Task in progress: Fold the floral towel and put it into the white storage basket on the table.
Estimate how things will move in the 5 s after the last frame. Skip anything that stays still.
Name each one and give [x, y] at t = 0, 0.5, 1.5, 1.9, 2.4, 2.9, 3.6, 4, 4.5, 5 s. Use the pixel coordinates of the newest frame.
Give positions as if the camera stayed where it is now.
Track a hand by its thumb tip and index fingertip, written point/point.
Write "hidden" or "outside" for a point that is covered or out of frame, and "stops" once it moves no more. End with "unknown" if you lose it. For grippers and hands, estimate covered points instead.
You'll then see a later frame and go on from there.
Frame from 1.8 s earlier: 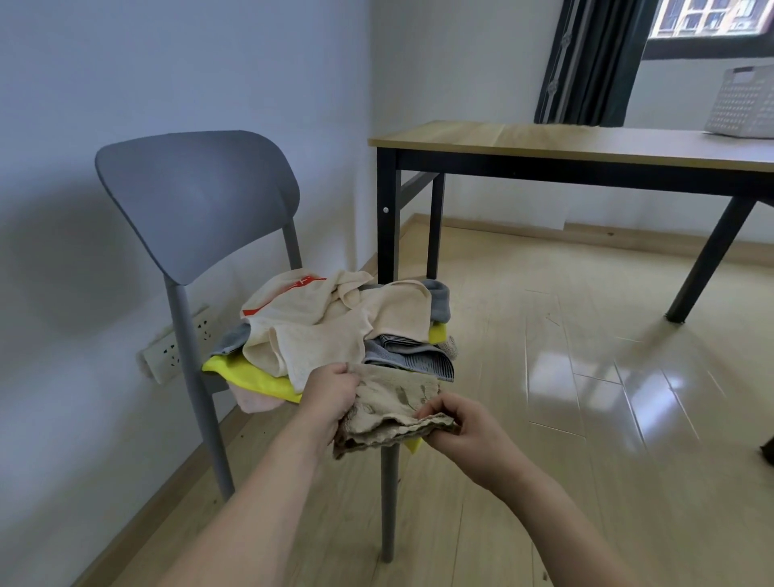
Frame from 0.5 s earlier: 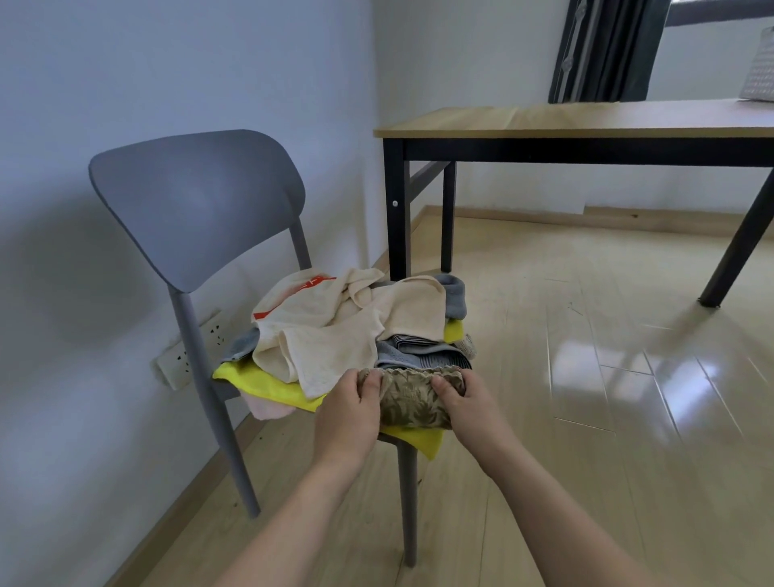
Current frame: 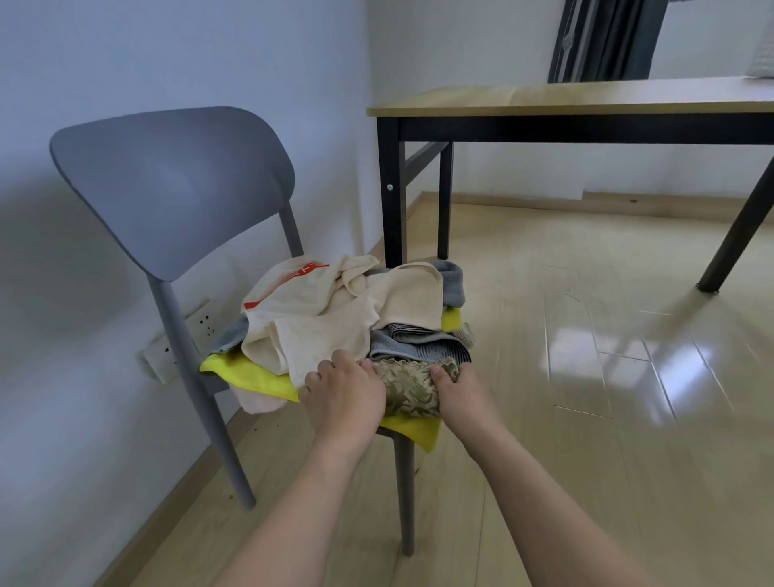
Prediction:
green floral towel: [410, 387] [429, 333] outside outside outside outside outside outside outside outside
left hand: [361, 357]/[345, 365] [369, 278]/[377, 298] outside outside outside outside outside outside outside outside
right hand: [437, 359]/[443, 377] [461, 312]/[451, 318] outside outside outside outside outside outside outside outside

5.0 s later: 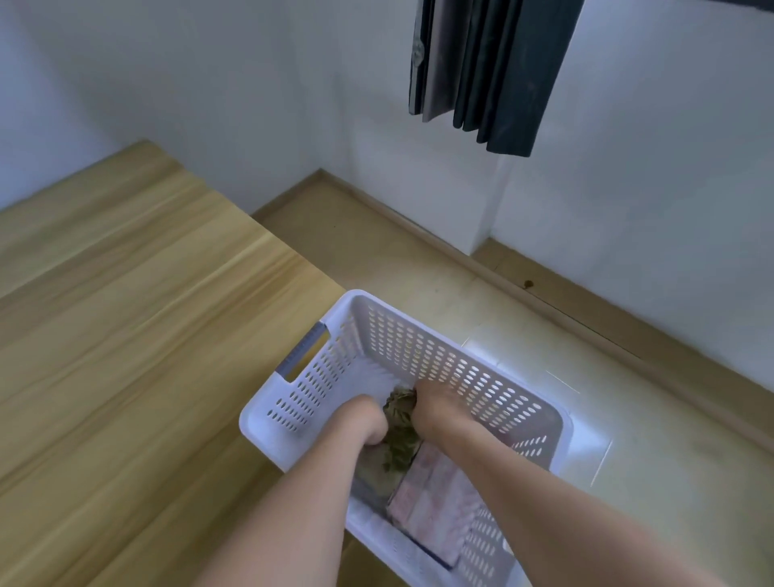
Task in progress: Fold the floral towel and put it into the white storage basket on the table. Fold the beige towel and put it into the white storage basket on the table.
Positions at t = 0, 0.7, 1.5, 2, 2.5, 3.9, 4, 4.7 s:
green floral towel: [394, 443] [331, 538] hidden hidden hidden hidden hidden hidden
left hand: [366, 423]/[360, 422] [246, 482]/[252, 441] unknown
right hand: [426, 406]/[422, 394] [350, 504]/[363, 446] unknown

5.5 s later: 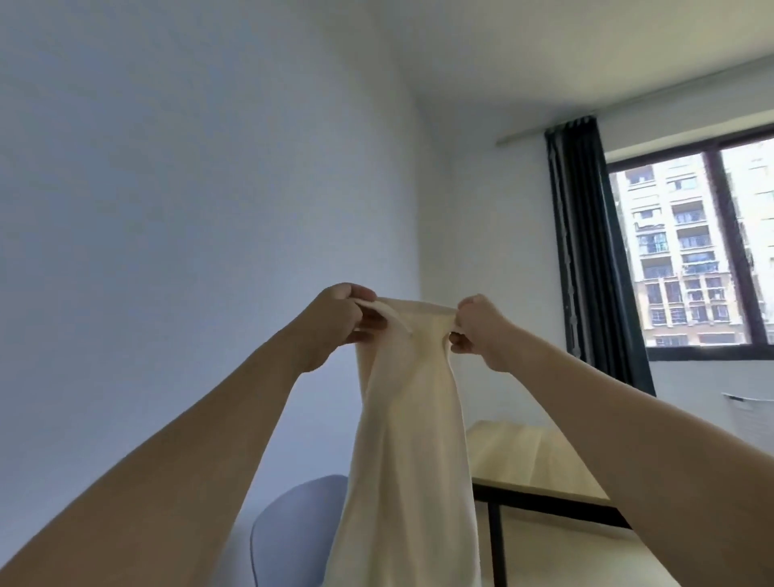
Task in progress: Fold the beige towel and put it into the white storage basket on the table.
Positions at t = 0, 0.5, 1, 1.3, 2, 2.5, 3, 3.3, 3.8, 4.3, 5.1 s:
beige towel with red stripe: [409, 448] [380, 382] [426, 382] [444, 411] [378, 398] [420, 390] [445, 498] outside outside outside outside
left hand: [349, 322]/[376, 306] [389, 240]/[388, 248] [408, 244]/[392, 259] [391, 298]/[373, 321] [351, 259]/[362, 259] [371, 273]/[379, 274] [400, 396]/[402, 409] outside outside outside outside
right hand: [459, 320]/[452, 310] [462, 265]/[446, 263] [429, 252]/[435, 263] [456, 275]/[463, 279] [456, 279]/[455, 287] [452, 270]/[442, 273] [495, 397]/[488, 405] outside outside outside outside

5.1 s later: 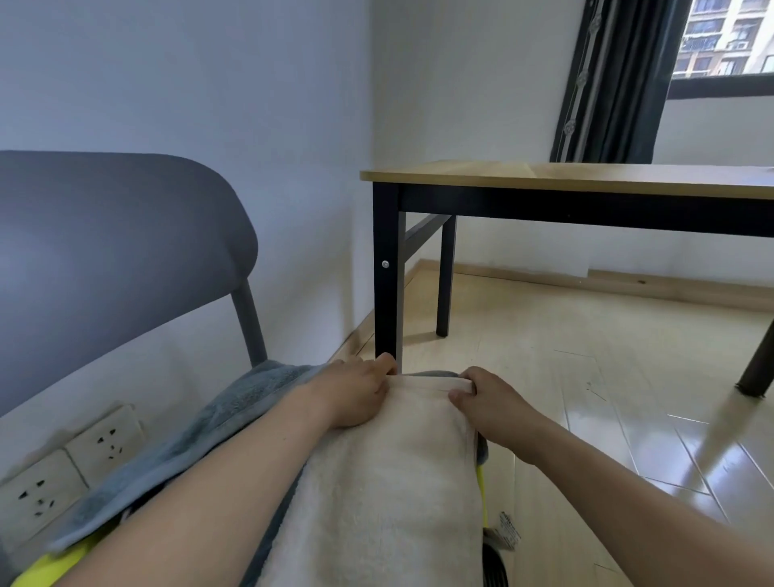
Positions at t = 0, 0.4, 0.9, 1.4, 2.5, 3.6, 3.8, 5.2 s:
beige towel with red stripe: [387, 484] [382, 479] hidden hidden hidden hidden hidden [335, 523]
left hand: [386, 374]/[390, 380] [384, 353]/[393, 348] unknown
right hand: [452, 386]/[449, 389] [446, 373]/[434, 359] unknown

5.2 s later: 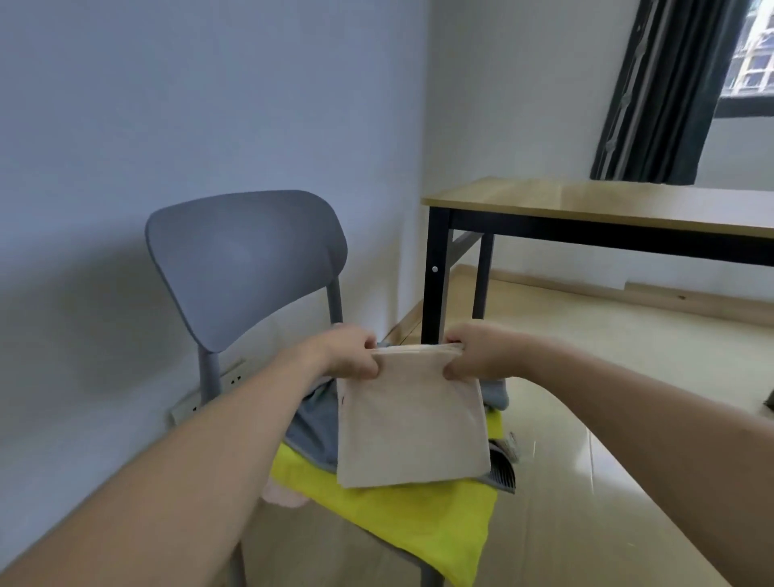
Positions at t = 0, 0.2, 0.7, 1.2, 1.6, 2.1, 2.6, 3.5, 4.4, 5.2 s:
beige towel with red stripe: [412, 418] [414, 358] [412, 523] [416, 485] [422, 472] [421, 475] [440, 494] [530, 338] outside outside
left hand: [369, 367]/[369, 366] [353, 357]/[359, 344] outside/[371, 498] [377, 454]/[360, 465] [366, 427]/[365, 447] [369, 429]/[352, 442] [380, 419]/[378, 439] [491, 286]/[488, 309] outside outside
right hand: [444, 372]/[444, 363] [456, 363]/[452, 347] [462, 544]/[474, 514] [447, 464]/[466, 468] [454, 428]/[469, 449] [482, 444]/[485, 445] [498, 439]/[490, 459] [568, 318]/[560, 334] outside outside

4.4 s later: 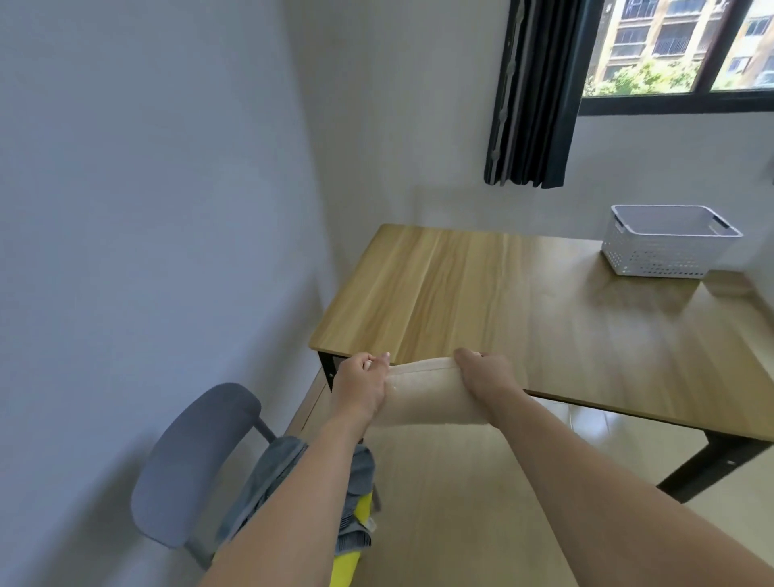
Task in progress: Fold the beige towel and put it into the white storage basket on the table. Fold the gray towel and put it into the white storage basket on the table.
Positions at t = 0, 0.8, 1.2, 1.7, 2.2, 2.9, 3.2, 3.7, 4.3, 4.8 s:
beige towel with red stripe: [427, 393] [714, 301] outside outside [736, 166] [640, 232] [631, 248] [624, 255] [640, 237] [640, 237]
left hand: [384, 351]/[385, 376] [655, 272]/[660, 293] outside/[765, 266] outside [739, 172]/[719, 168] [637, 234]/[630, 240] [628, 251]/[620, 257] [621, 259]/[611, 264] [661, 199]/[651, 199] [704, 189]/[684, 177]
right hand: [459, 354]/[457, 371] [720, 272]/[729, 282] outside outside [726, 152]/[714, 147] [638, 221]/[625, 224] [625, 235]/[614, 237] [619, 241]/[607, 242] [684, 182]/[670, 181] [730, 181]/[713, 171]

